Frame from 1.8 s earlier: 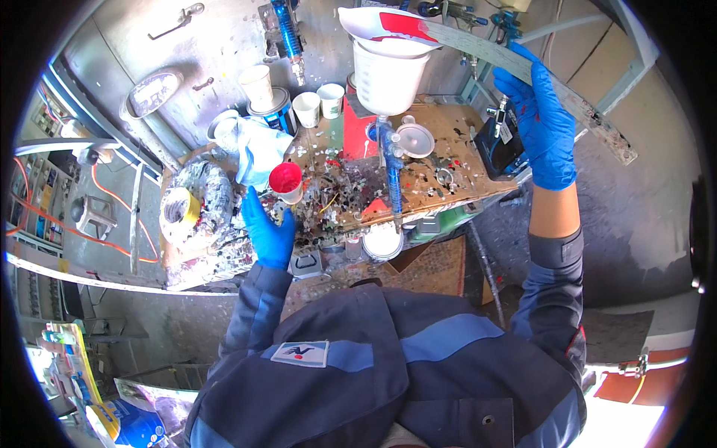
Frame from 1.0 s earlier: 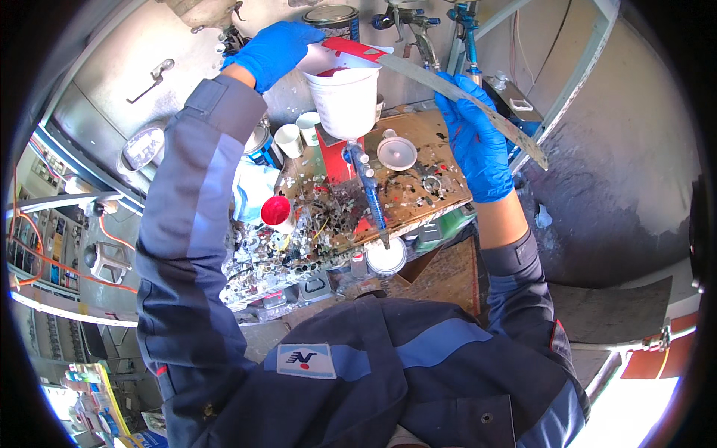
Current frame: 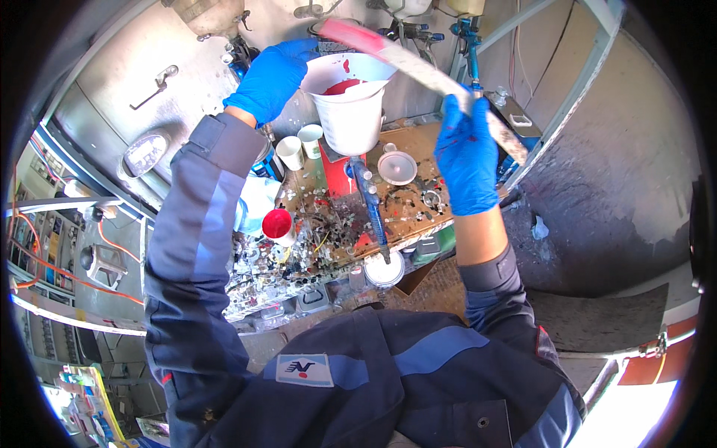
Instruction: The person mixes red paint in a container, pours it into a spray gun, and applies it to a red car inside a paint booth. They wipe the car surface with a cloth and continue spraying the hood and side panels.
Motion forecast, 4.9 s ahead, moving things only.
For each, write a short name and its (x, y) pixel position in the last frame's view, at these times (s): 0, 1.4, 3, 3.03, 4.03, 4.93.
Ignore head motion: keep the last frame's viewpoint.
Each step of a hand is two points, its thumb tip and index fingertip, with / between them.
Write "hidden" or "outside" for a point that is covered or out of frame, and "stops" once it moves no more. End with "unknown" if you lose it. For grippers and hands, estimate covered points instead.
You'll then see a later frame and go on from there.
metal stir stick with red tip: (435, 80) (478, 89) (433, 83) (427, 84) (440, 116) (506, 122)
white paper cone strainer: (346, 74) (347, 72) (349, 77) (348, 78) (344, 76) (325, 48)
left hand: (298, 65)/(317, 51) (304, 63)/(308, 39) (315, 72)/(315, 45) (314, 73)/(315, 46) (304, 74)/(302, 38) (275, 54)/(282, 48)
right hand: (487, 105)/(467, 93) (526, 134)/(492, 113) (470, 103)/(459, 84) (462, 105)/(452, 87) (467, 140)/(457, 125) (521, 110)/(519, 109)

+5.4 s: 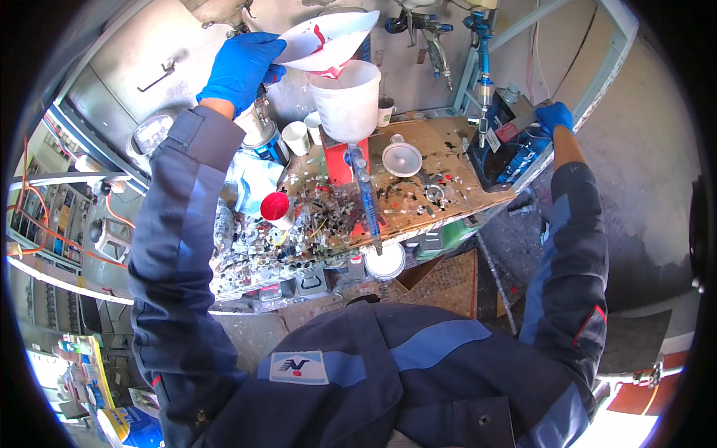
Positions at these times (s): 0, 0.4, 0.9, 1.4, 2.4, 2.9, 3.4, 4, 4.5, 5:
white paper cone strainer: (325, 43) (323, 51) (319, 48) (308, 54) (283, 68) (252, 188) (271, 198) stops
spray gun with white cup: (351, 130) (351, 130) (351, 130) (353, 129) (358, 161) (368, 210) (401, 238) (499, 258) (488, 264) (454, 273)
round plastic cup lid: (402, 159) (402, 159) (402, 159) (402, 159) (402, 159) (402, 159) (402, 159) (402, 159) (420, 158) (385, 271)
left hand: (284, 46)/(286, 49) (285, 49)/(286, 44) (276, 52)/(278, 50) (271, 59)/(277, 57) (228, 89)/(245, 82) (231, 200)/(238, 198) (213, 210)/(222, 207) (418, 187)/(407, 149) (437, 175)/(423, 136) (410, 334)/(360, 203)
right hand: (540, 109)/(546, 110) (544, 110)/(550, 115) (471, 147)/(478, 126) (348, 189)/(365, 158) (363, 231)/(365, 212) (368, 273)/(364, 256) (388, 290)/(384, 276) (462, 297)/(462, 285) (467, 301)/(467, 286) (438, 290)/(436, 272)

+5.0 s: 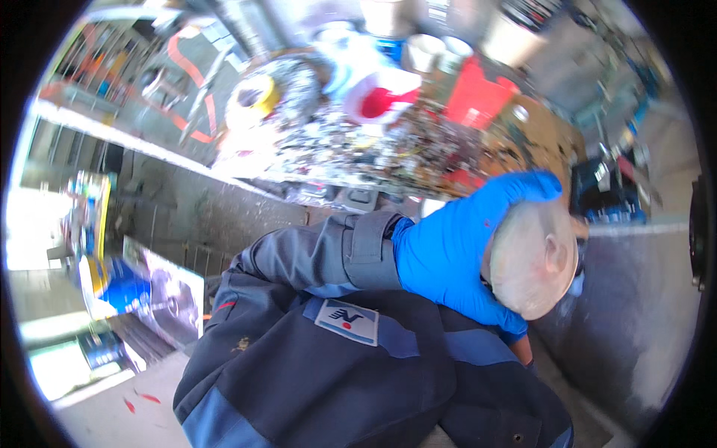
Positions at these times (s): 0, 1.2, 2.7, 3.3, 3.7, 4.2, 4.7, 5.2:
spray gun with white cup: (524, 274) (156, 285) (124, 123) (126, 77) (141, 16) outside outside outside
round plastic cup lid: (534, 258) (108, 287) (99, 109) (117, 78) (136, 17) outside outside outside
left hand: (507, 331)/(554, 173) (124, 277)/(92, 282) (101, 116)/(103, 98) (141, 28)/(146, 26) (157, 3)/(159, 3) outside outside outside
right hand: (489, 275)/(496, 258) (175, 267)/(157, 274) (131, 124)/(130, 119) (143, 69)/(140, 72) (176, 27)/(178, 27) outside outside outside

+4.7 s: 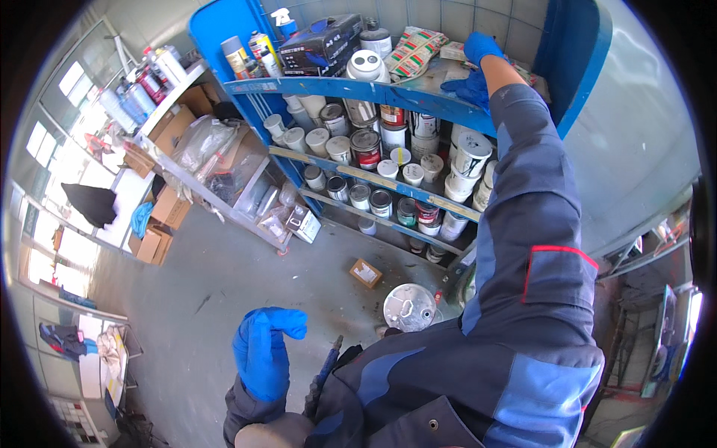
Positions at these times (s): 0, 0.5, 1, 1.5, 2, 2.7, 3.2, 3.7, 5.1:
spray gun with white cup: (294, 426) (273, 404) (277, 403) (287, 393) (223, 429) (156, 447) (115, 409) (86, 368) (69, 285)
round plastic cup lid: (262, 438) (241, 413) (244, 411) (253, 403) (214, 447) outside (114, 418) (83, 374) (68, 288)
red and green striped packet: (455, 50) (478, 51) (494, 31) (260, 180) (221, 314) (129, 382) (107, 369) (87, 342) (73, 260)
left hand: (258, 320)/(291, 321) (271, 295)/(302, 304) (285, 297)/(312, 306) (279, 279)/(270, 245) (219, 336)/(219, 322) (137, 395)/(127, 390) (106, 371)/(103, 370) (88, 346)/(83, 340) (70, 262)/(70, 260)
right hand: (461, 46)/(471, 45) (477, 53)/(484, 51) (493, 37)/(499, 35) (303, 205)/(283, 189) (206, 317)/(197, 301) (134, 397)/(128, 397) (105, 372)/(97, 367) (85, 344)/(79, 333) (72, 260)/(70, 259)

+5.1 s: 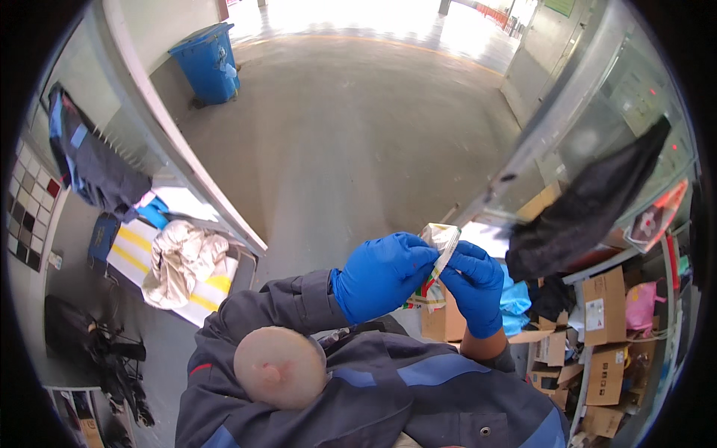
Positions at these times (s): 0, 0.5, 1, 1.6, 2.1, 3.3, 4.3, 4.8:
spray gun with white cup: (300, 361) (284, 124) (246, 80) (227, 50) (201, 48) (156, 61) (123, 76) (123, 80)
round plastic cup lid: (278, 368) (270, 128) (238, 83) (220, 50) (197, 48) (154, 59) (122, 75) (121, 79)
red and green striped packet: (434, 267) (328, 74) (284, 46) (251, 40) (214, 40) (161, 59) (127, 74) (126, 77)
left hand: (427, 272)/(436, 258) (329, 77)/(326, 74) (282, 49)/(283, 46) (244, 41)/(241, 39) (210, 42)/(209, 39) (158, 61)/(158, 60) (122, 78)/(121, 74) (123, 81)/(121, 80)
right hand: (435, 270)/(439, 255) (371, 67)/(372, 61) (287, 46)/(286, 42) (255, 38)/(255, 37) (212, 41)/(210, 40) (159, 60)/(158, 60) (131, 72)/(130, 71) (127, 75)/(126, 75)

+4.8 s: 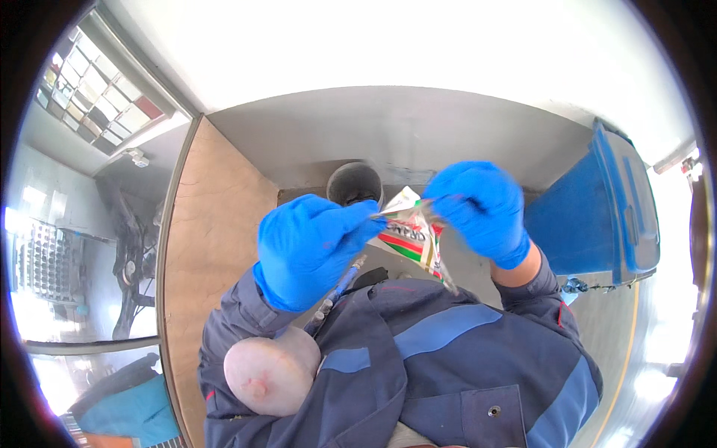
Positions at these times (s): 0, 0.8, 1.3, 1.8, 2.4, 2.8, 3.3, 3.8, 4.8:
spray gun with white cup: (290, 352) (298, 336) (286, 336) (291, 335) (297, 347) (302, 351) (302, 352) (304, 350) (327, 353)
round plastic cup lid: (264, 376) (267, 357) (257, 356) (262, 357) (269, 371) (271, 375) (272, 373) (274, 373) (307, 384)
red and green striped packet: (410, 233) (414, 211) (391, 207) (382, 203) (393, 200) (398, 159) (388, 195) (425, 187) (347, 263)
yellow tack cloth: hidden (417, 219) (400, 221) (393, 198) (392, 215) (406, 166) (413, 160) (517, 166) (252, 201)
left hand: (371, 233)/(373, 206) (371, 197)/(383, 181) (332, 194)/(347, 192) (314, 189)/(319, 180) (362, 214)/(366, 168) (313, 175)/(332, 163) (340, 195)/(355, 176) (295, 184)/(315, 162) (283, 218)/(266, 199)
right hand: (434, 211)/(432, 198) (432, 258)/(454, 260) (451, 236)/(461, 232) (433, 207)/(434, 178) (418, 204)/(414, 192) (467, 167)/(468, 148) (413, 204)/(422, 177) (557, 160)/(537, 141) (368, 255)/(345, 247)

